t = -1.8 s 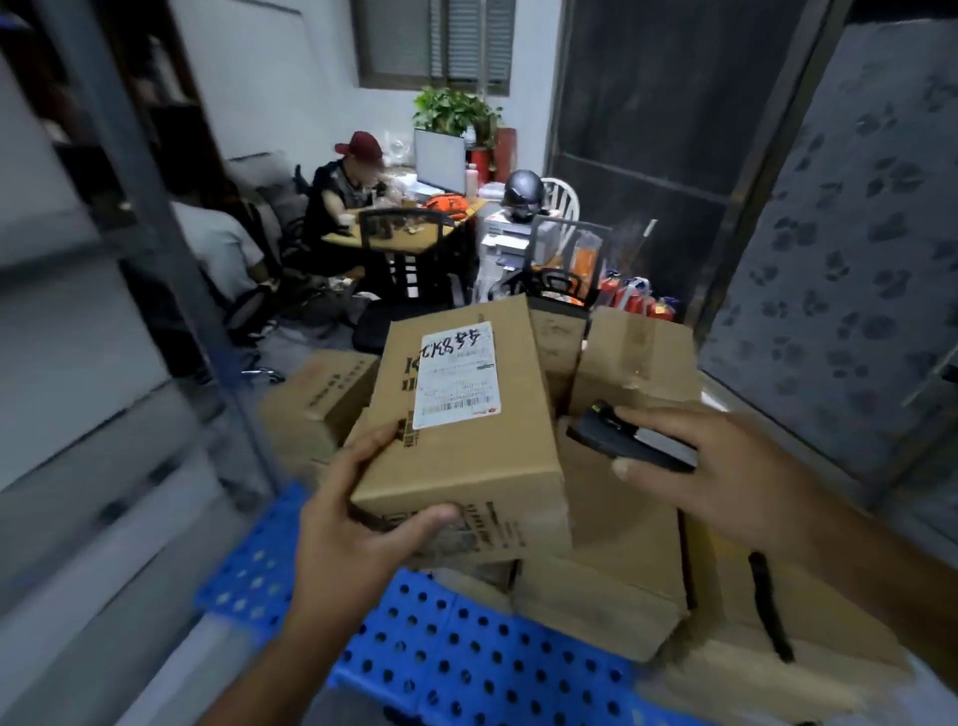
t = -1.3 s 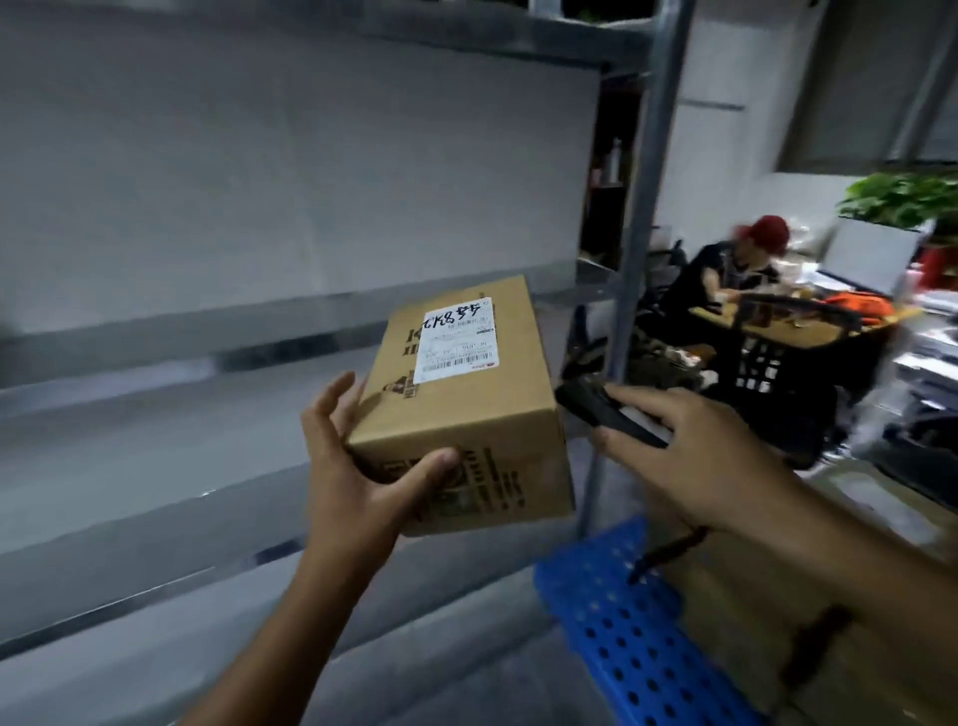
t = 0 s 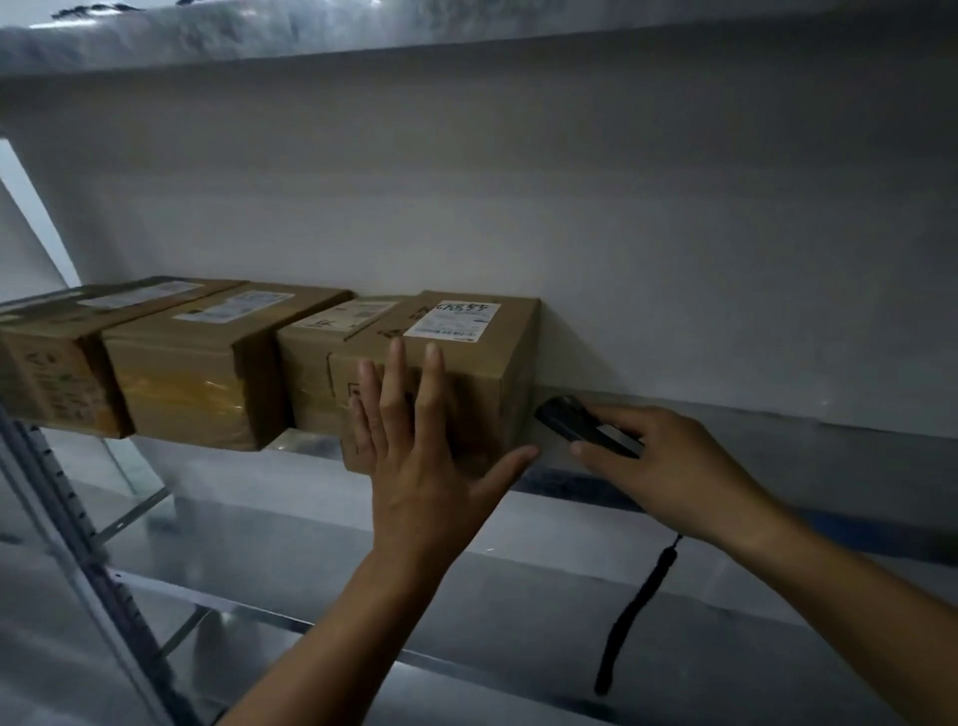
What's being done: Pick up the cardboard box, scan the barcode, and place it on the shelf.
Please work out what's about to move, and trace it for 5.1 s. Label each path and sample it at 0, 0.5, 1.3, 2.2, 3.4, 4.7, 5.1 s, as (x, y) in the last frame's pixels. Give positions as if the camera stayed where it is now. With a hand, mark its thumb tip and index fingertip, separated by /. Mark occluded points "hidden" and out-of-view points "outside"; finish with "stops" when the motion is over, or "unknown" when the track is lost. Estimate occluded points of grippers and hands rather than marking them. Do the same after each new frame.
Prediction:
black handheld barcode scanner: (584, 427) outside hidden hidden hidden hidden outside
large cardboard box with black print and QR code: (446, 374) (582, 437) stops
left hand: (531, 448)/(428, 349) outside/(919, 680) unknown
right hand: (574, 443)/(566, 408) outside unknown

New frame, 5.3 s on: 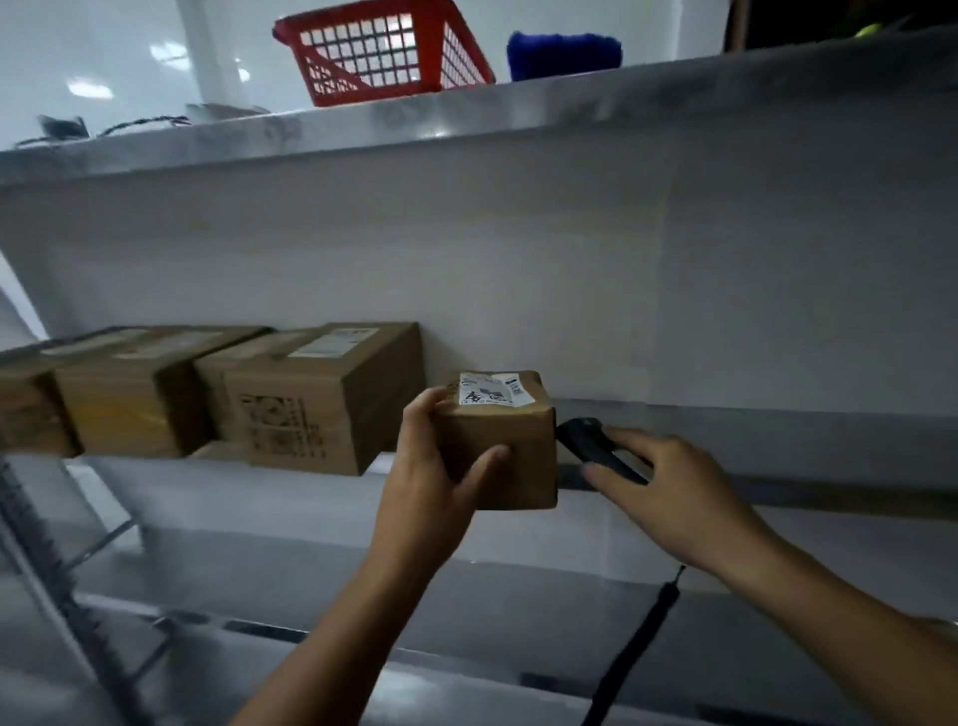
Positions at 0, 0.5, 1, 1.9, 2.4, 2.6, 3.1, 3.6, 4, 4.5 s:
black handheld barcode scanner: (599, 449) (543, 423) (890, 583) hidden hidden hidden hidden hidden hidden hidden
small cardboard box with label marked 0527: (497, 434) (452, 385) (438, 393) stops
left hand: (505, 455)/(451, 389) (479, 416)/(421, 361) (723, 530)/(644, 425) outside outside unknown
right hand: (583, 462)/(581, 422) (531, 432)/(542, 405) (878, 605)/(869, 548) unknown

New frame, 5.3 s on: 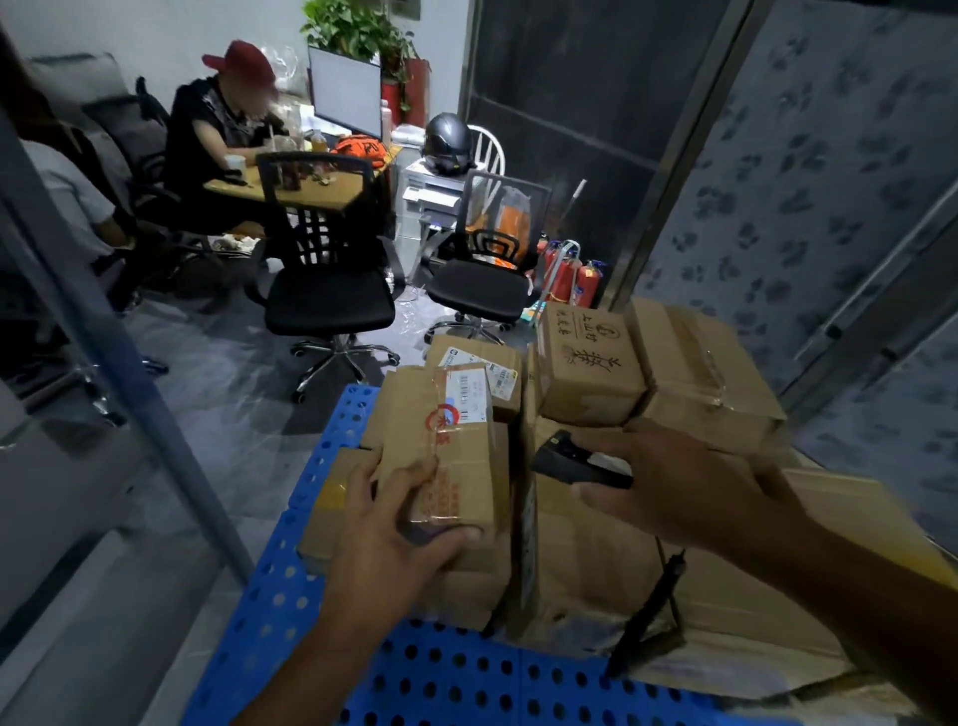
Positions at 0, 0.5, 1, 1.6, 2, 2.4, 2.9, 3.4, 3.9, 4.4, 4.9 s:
black handheld barcode scanner: (579, 463) (370, 427) hidden hidden hidden (414, 471) (453, 477) (425, 557) outside outside outside
small cardboard box with red round logo: (442, 446) (177, 447) hidden hidden hidden hidden hidden hidden hidden hidden hidden
small cardboard box with yellow tape: (335, 506) (335, 506) (335, 506) (335, 506) (335, 506) (335, 506) (353, 489) (294, 578) (313, 713) (299, 670) (273, 692)
left hand: (483, 547)/(447, 470) (302, 570)/(175, 475) unknown
right hand: (575, 485)/(566, 433) (367, 462)/(342, 377) unknown

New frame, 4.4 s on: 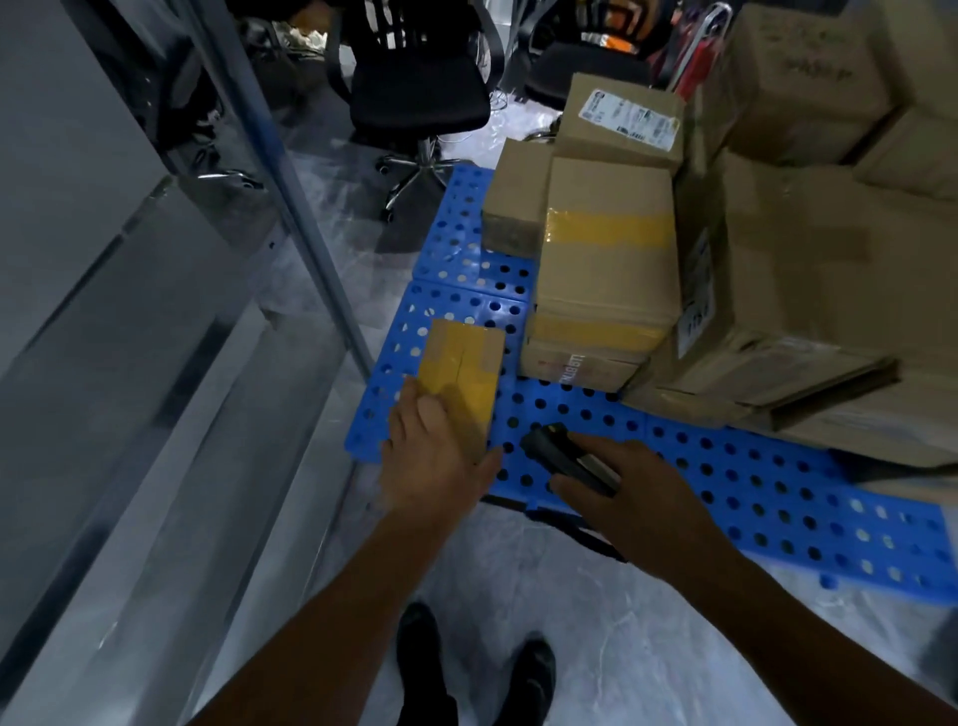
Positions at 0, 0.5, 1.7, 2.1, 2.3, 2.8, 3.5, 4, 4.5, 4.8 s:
black handheld barcode scanner: (569, 458) (534, 437) (214, 272) hidden hidden hidden (822, 198) (832, 260) (531, 401) (546, 402)
small cardboard box with yellow tape: (460, 382) (438, 392) outside hidden hidden hidden hidden hidden hidden hidden
medium cardboard box with yellow tape stripe: (606, 254) (606, 254) hidden hidden hidden hidden (611, 248) (541, 263) (431, 399) (424, 388)
left hand: (506, 451)/(436, 404) (456, 446)/(427, 394) (65, 435)/outside unknown
right hand: (553, 478)/(562, 431) (524, 458)/(534, 397) (191, 308)/(174, 249) unknown

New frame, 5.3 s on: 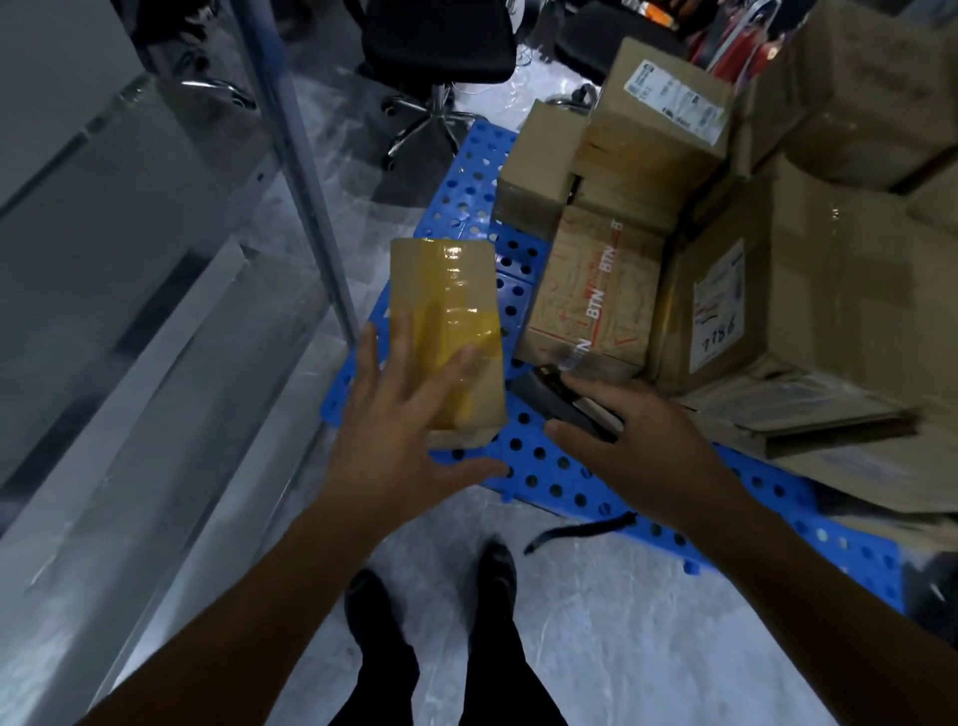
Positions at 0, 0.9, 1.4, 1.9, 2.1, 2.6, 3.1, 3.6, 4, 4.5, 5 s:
black handheld barcode scanner: (564, 404) (556, 355) (579, 294) hidden hidden hidden outside (727, 197) (660, 356) (645, 384) (590, 384)
medium cardboard box with yellow tape stripe: (446, 337) (438, 346) (404, 329) outside hidden hidden hidden hidden hidden hidden hidden
cardboard box with BTN tape: (593, 296) (593, 296) (593, 296) (593, 296) (593, 296) (593, 296) (593, 296) (532, 305) (528, 325) (507, 321) (516, 343)
left hand: (496, 464)/(458, 338) (437, 454)/(388, 366) (435, 425)/(349, 356) unknown
right hand: (549, 422)/(558, 368) (553, 379)/(526, 309) (583, 324)/(553, 269) unknown

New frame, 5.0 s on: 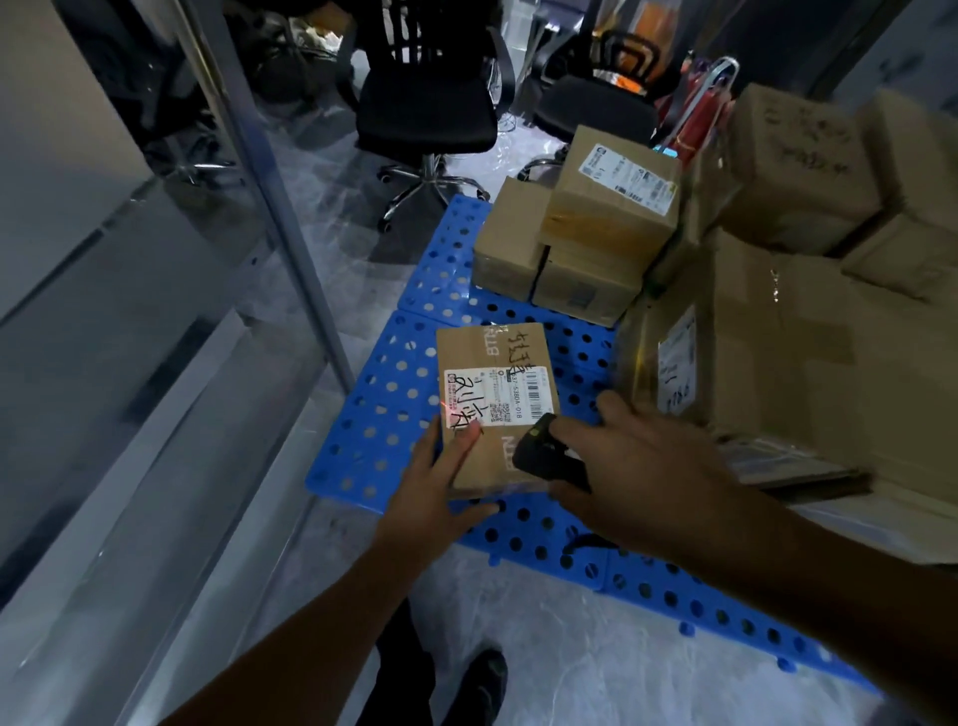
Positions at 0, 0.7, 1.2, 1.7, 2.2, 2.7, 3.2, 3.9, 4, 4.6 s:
black handheld barcode scanner: (551, 455) (530, 402) (422, 270) hidden outside (839, 12) outside (646, 469) (627, 461) (602, 342)
cardboard box with BTN tape: (497, 404) (434, 392) (254, 309) hidden hidden hidden hidden hidden hidden outside
cardboard box with label marked 7786: (748, 352) (748, 352) (748, 352) (748, 352) (748, 352) (748, 352) (775, 341) (487, 409) (490, 412) (457, 317)
left hand: (500, 509)/(473, 420) (426, 480)/(398, 409) unknown
right hand: (546, 483)/(546, 422) (512, 416)/(533, 391) unknown

